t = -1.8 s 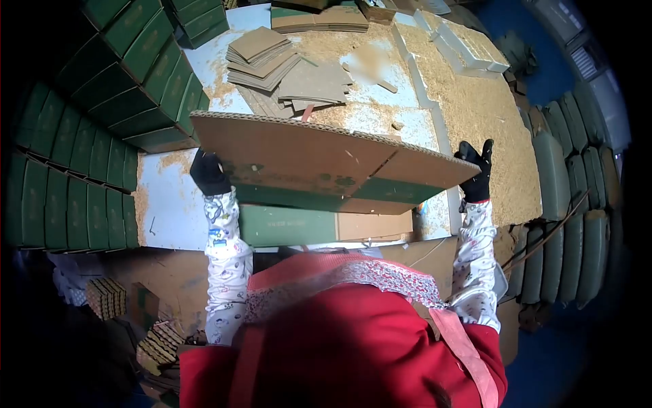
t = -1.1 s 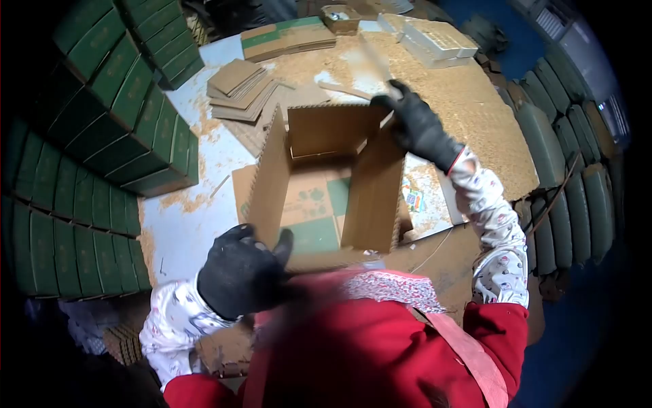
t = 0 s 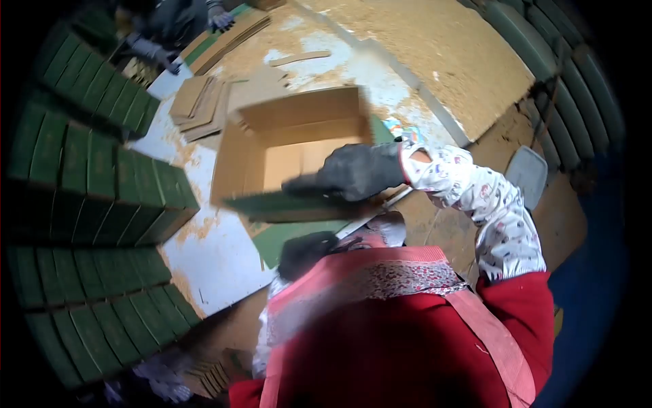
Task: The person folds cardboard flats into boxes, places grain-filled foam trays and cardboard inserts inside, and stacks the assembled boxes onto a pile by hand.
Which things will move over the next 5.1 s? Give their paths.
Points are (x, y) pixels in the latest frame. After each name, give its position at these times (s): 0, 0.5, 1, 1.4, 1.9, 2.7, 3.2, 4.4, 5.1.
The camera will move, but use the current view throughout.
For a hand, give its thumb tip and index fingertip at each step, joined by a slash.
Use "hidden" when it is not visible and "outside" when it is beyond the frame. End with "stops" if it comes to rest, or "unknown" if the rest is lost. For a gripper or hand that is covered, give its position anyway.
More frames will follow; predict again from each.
green and brown cardboard box: (293, 155) (304, 155) (300, 154) (320, 170) (313, 153) stops
grain-filled white foam tray: (479, 92) (479, 92) (467, 83) (283, 75) (292, 153) (317, 161) (317, 161) hidden hidden
brown cardboard insert sheet: hidden hidden hidden hidden hidden (249, 100) (241, 71) (335, 141) (320, 144)
left hand: (295, 239)/(296, 229) (240, 179)/(238, 158) (242, 177)/(237, 157) (224, 162)/(232, 147) (235, 162)/(234, 146) (238, 118)/(241, 125) (193, 81)/(197, 80) (296, 208)/(298, 202) (303, 208)/(310, 166)
right hand: (331, 193)/(292, 179) (475, 132)/(482, 132) (474, 141)/(483, 125) (396, 121)/(390, 91) (369, 160)/(352, 114) (373, 109)/(365, 94) (426, 133)/(424, 126) (411, 130)/(409, 128) (406, 135)/(404, 129)

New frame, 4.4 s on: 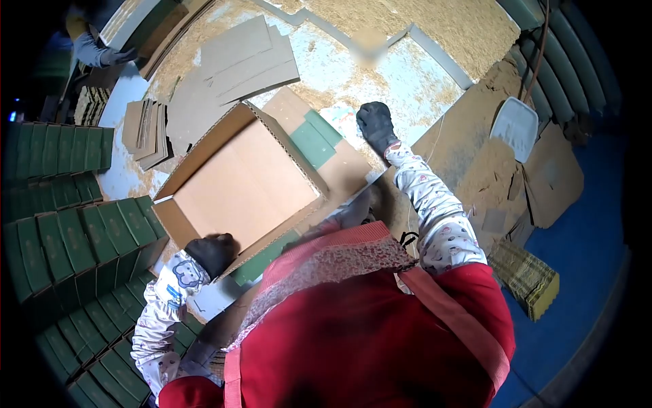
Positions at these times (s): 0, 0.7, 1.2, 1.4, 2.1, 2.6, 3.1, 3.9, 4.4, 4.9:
green and brown cardboard box: (240, 189) (240, 189) (240, 189) (240, 189) (238, 192) (28, 200) hidden hidden hidden hidden
brown cardboard insert sheet: (248, 186) (236, 187) (232, 198) (217, 216) (217, 216) hidden hidden hidden hidden hidden
small printed card: hidden (344, 117) (300, 88) (245, 165) (237, 183) hidden hidden hidden hidden hidden
left hand: (231, 255)/(232, 248) (244, 242)/(239, 201) (243, 240)/(236, 203) (229, 253)/(224, 219) (226, 239)/(222, 224) (63, 339)/(52, 322) unknown
right hand: (361, 118)/(359, 114) (356, 123)/(354, 116) (307, 107)/(309, 101) (264, 186)/(257, 179) (260, 158)/(269, 134) (35, 161)/(37, 164) unknown

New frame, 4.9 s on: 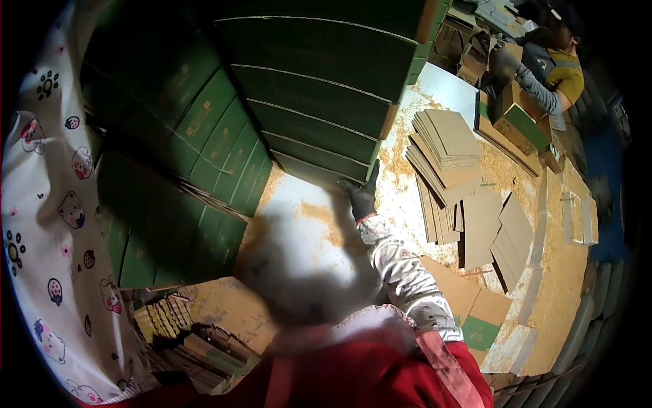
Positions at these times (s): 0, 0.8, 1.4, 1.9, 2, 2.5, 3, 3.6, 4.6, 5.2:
green and brown cardboard box: (464, 306) (464, 306) (464, 306) (522, 344) (500, 335) (505, 358) hidden (534, 402) (538, 382) (520, 341)
right hand: (344, 182)/(375, 160) (388, 218)/(393, 204) (413, 335)/(415, 324) (477, 336)/(484, 329) (500, 334)/(511, 328) (512, 334)/(517, 332) (522, 398)/(521, 381) (553, 348)/(562, 338) (520, 375)/(519, 363) (529, 318)/(524, 318)

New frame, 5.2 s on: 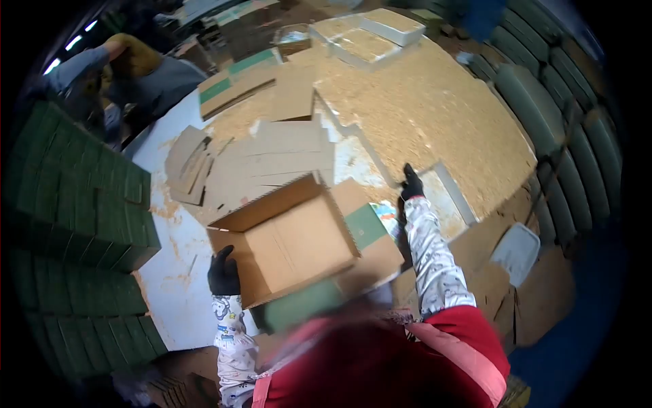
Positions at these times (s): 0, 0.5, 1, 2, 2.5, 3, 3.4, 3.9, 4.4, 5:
green and brown cardboard box: (285, 243) (281, 242) (283, 235) (292, 248) (292, 248) (292, 248) (292, 248) (289, 253) (243, 283) (181, 293)
grain-filled white foam tray: (397, 148) (399, 140) (287, 144) (289, 252) (296, 247) (296, 247) (296, 247) hidden hidden hidden
brown cardboard insert sheet: hidden hidden hidden (211, 194) (241, 183) (224, 160) (302, 243) (284, 254) (235, 288) (179, 296)
small printed card: hidden hidden hidden hidden hidden (394, 225) (388, 215) (189, 286) stops
left hand: (229, 262)/(230, 248) (232, 256)/(209, 236) (235, 244)/(220, 228) (201, 232)/(202, 218) (224, 217)/(224, 218) (197, 226)/(191, 220) (286, 294)/(287, 290) (247, 305)/(260, 273) (204, 333)/(210, 310) (217, 320)/(219, 318)
right hand: (404, 168)/(402, 174) (404, 161)/(419, 163) (376, 184)/(375, 162) (339, 250)/(343, 221) (406, 216)/(407, 209) (404, 231)/(405, 224) (400, 219)/(400, 217) (348, 254)/(327, 210) (256, 270)/(274, 244) (244, 284)/(238, 268)

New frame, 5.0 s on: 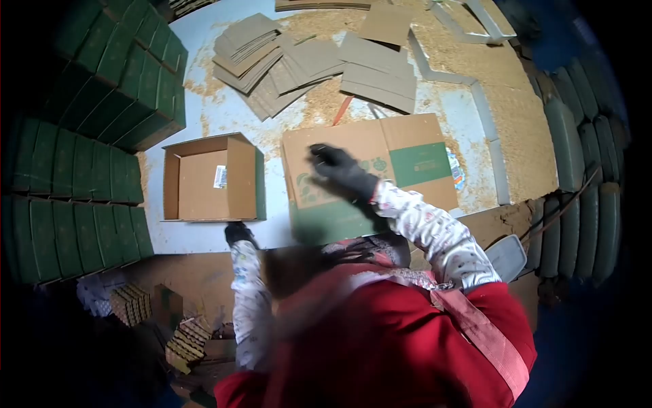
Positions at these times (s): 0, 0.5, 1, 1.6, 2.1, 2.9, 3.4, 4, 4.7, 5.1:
green and brown cardboard box: (367, 175) (381, 173) (427, 170) (417, 168) (404, 182) (387, 138) (381, 135) (391, 129) (389, 143) (389, 143)
grain-filled white foam tray: (444, 56) (444, 56) (444, 56) (444, 56) (444, 56) (444, 56) (445, 50) (436, 30) (384, 142) (378, 151)
left hand: (236, 221)/(239, 219) (317, 176)/(305, 171) (327, 149)/(286, 138) (384, 249)/(382, 186) (364, 194)/(357, 149) (327, 145)/(325, 130) (332, 140)/(329, 134) (334, 118)/(328, 106) (312, 104)/(312, 91) (276, 89)/(278, 94)
right hand: (319, 173)/(315, 154) (433, 159)/(446, 148) (479, 175)/(462, 172) (458, 128)/(450, 104) (398, 113)/(404, 91) (445, 155)/(431, 141) (446, 64)/(442, 68) (474, 63)/(466, 51) (437, 164)/(438, 129) (430, 154)/(429, 139)

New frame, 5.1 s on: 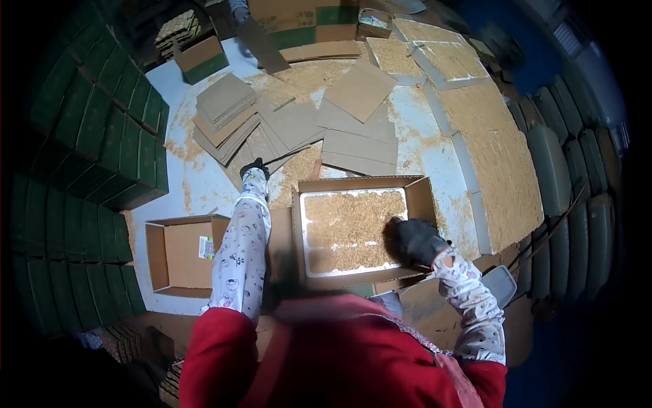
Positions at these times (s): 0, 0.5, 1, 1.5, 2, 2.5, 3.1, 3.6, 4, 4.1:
green and brown cardboard box: (183, 255) (183, 255) (183, 255) (183, 255) (183, 255) (178, 257) (197, 251) (216, 245) (237, 238) (237, 238)
green and brown cardboard box: (362, 230) (362, 230) (362, 230) (362, 230) (336, 243) (211, 276) (171, 253) (179, 249) stops
green and brown cardboard box: (283, 250) (283, 250) (283, 250) (283, 250) (283, 250) (283, 250) (283, 250) (283, 250) (345, 243) (357, 242)
brown cardboard insert sheet: (280, 138) (276, 153) (400, 220) (383, 238) (329, 246) (203, 270) (161, 261) (166, 254) stops
small printed card: hidden (437, 231) (440, 232) (404, 235) (347, 241) (227, 267) (183, 248) stops
pile of cardboard insert sheets: (225, 114) (225, 114) (225, 114) (225, 114) (225, 114) (225, 114) (225, 114) (247, 126) (317, 135) (317, 135)
left hand: (254, 158)/(257, 164) (234, 174)/(232, 173) (333, 265)/(338, 261) (310, 281)/(334, 255) (278, 273)/(276, 245) (159, 279)/(170, 272) (193, 303)/(191, 296) (270, 272)/(258, 262) (282, 269)/(271, 259) (282, 267)/(269, 260)
right hand: (402, 243)/(403, 225) (435, 241)/(443, 233) (437, 239)/(440, 234) (434, 235)/(436, 212) (379, 250)/(378, 229) (262, 268)/(260, 247) (207, 200)/(195, 189) (238, 167)/(233, 149) (386, 169)/(391, 152) (412, 190)/(419, 178)

